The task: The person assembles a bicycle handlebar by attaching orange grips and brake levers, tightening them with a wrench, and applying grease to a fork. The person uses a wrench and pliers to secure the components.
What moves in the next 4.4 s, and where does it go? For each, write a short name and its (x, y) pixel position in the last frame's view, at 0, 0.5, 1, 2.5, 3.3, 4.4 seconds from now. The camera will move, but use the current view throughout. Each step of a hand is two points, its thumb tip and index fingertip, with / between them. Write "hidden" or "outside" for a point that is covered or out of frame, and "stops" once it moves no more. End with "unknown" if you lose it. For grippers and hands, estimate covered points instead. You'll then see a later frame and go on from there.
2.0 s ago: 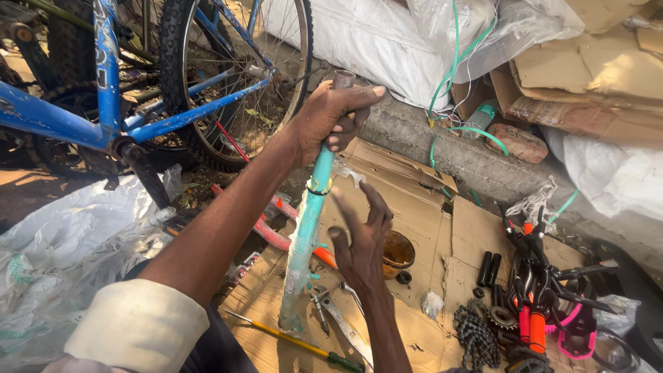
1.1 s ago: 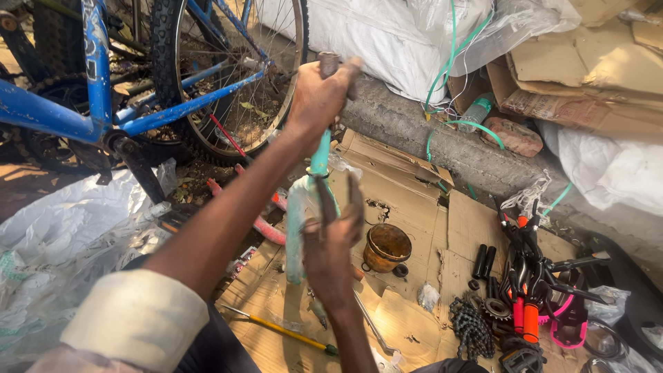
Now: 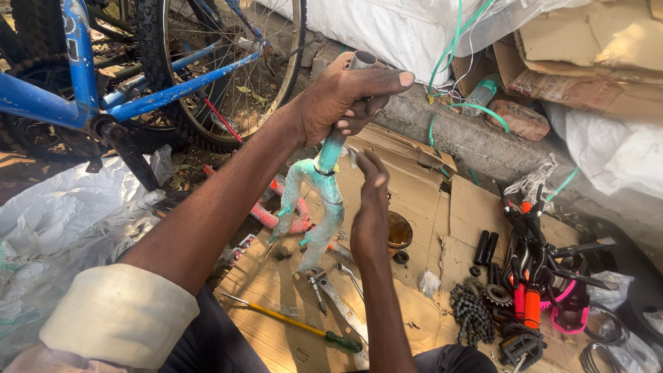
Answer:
teal bicycle fork: (323, 176) (323, 169) (379, 94) (330, 160) stops
orange bicycle fork: (302, 225) (302, 225) (302, 225) (285, 144) (296, 174) (312, 174)
left hand: (402, 84)/(367, 103) (391, 66)/(371, 90) (474, 129)/(464, 101) (304, 92)/(304, 104) (344, 43)/(339, 73) (379, 58)/(367, 90)
right hand: (382, 177)/(358, 157) (313, 227)/(337, 181) (387, 295)/(411, 278) (380, 293)/(402, 278) (374, 262)/(364, 237) (366, 190)/(347, 159)

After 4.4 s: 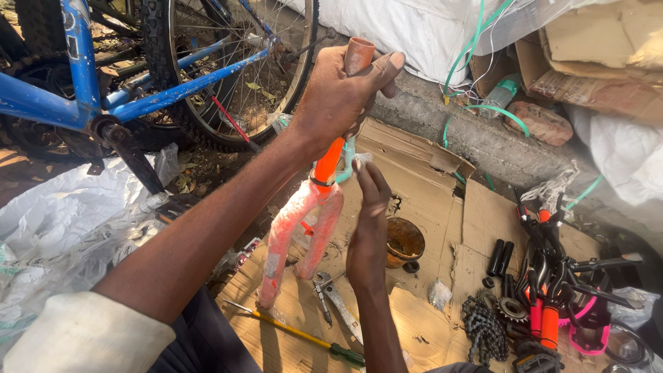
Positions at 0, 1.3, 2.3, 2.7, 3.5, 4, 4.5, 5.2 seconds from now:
orange bicycle fork: (321, 186) (326, 187) (339, 189) (338, 187) (335, 196) (329, 191) (331, 182) (344, 147)
left hand: (397, 61)/(383, 94) (430, 70)/(403, 108) (424, 83)/(400, 108) (423, 76)/(401, 104) (395, 80)/(381, 105) (387, 67)/(358, 106) (369, 56)/(352, 88) (333, 213)/(331, 203)
right hand: (378, 202)/(359, 166) (384, 188)/(347, 160) (354, 221)/(364, 178) (348, 216)/(373, 171) (390, 227)/(378, 177) (378, 194)/(361, 168) (340, 276)/(380, 232) (404, 309)/(443, 296)

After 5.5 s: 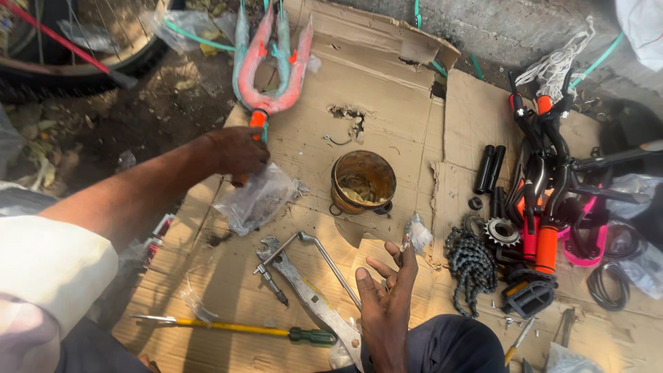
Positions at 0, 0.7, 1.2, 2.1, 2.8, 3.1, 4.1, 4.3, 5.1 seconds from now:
clear plastic bag: (256, 199) (177, 262) (102, 234) stops
small metal bearing ring: (383, 207) (383, 207) (384, 205) (299, 190) (300, 195) (296, 193) (293, 185) stops
left hand: (239, 175)/(248, 167) (194, 231)/(204, 229) (192, 203)/(194, 195) (279, 178)/(301, 189) (274, 168)/(301, 194) (270, 168)/(293, 193) (267, 166)/(289, 176) (274, 169)/(294, 184) (271, 169)/(293, 181)
right hand: (362, 273)/(405, 242) (373, 264)/(412, 242) (387, 207)/(444, 178) (298, 233)/(371, 163) (329, 246)/(342, 162) (337, 258)/(356, 172) (266, 272)/(378, 199) (280, 250)/(372, 149) (269, 261)/(373, 187)

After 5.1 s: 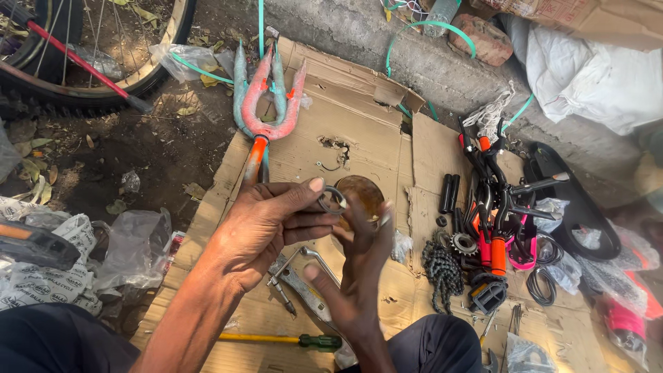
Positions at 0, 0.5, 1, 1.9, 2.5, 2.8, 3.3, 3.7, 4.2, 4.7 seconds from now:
small metal bearing ring: (331, 201) (337, 206) (331, 203) (328, 202) (323, 197) (309, 207) (293, 193) stops
small metal bearing ring: hidden hidden hidden hidden hidden (370, 226) (370, 226) (370, 226) (379, 232) (391, 225)
left hand: (313, 186)/(323, 197) (321, 195)/(332, 205) (313, 187)/(324, 200) (311, 185)/(322, 198) (309, 188)/(316, 199) (289, 189)/(283, 192) (244, 174)/(242, 171) (267, 182)/(273, 188) (287, 199)/(289, 204) (322, 215)/(321, 219)
right hand: (307, 264)/(388, 202) (319, 237)/(396, 181) (319, 262)/(402, 202) (293, 272)/(369, 214) (301, 258)/(370, 202) (304, 219)/(349, 168) (300, 210)/(321, 175) (377, 228)/(422, 198) (386, 232)/(416, 200) (399, 232)/(462, 206)

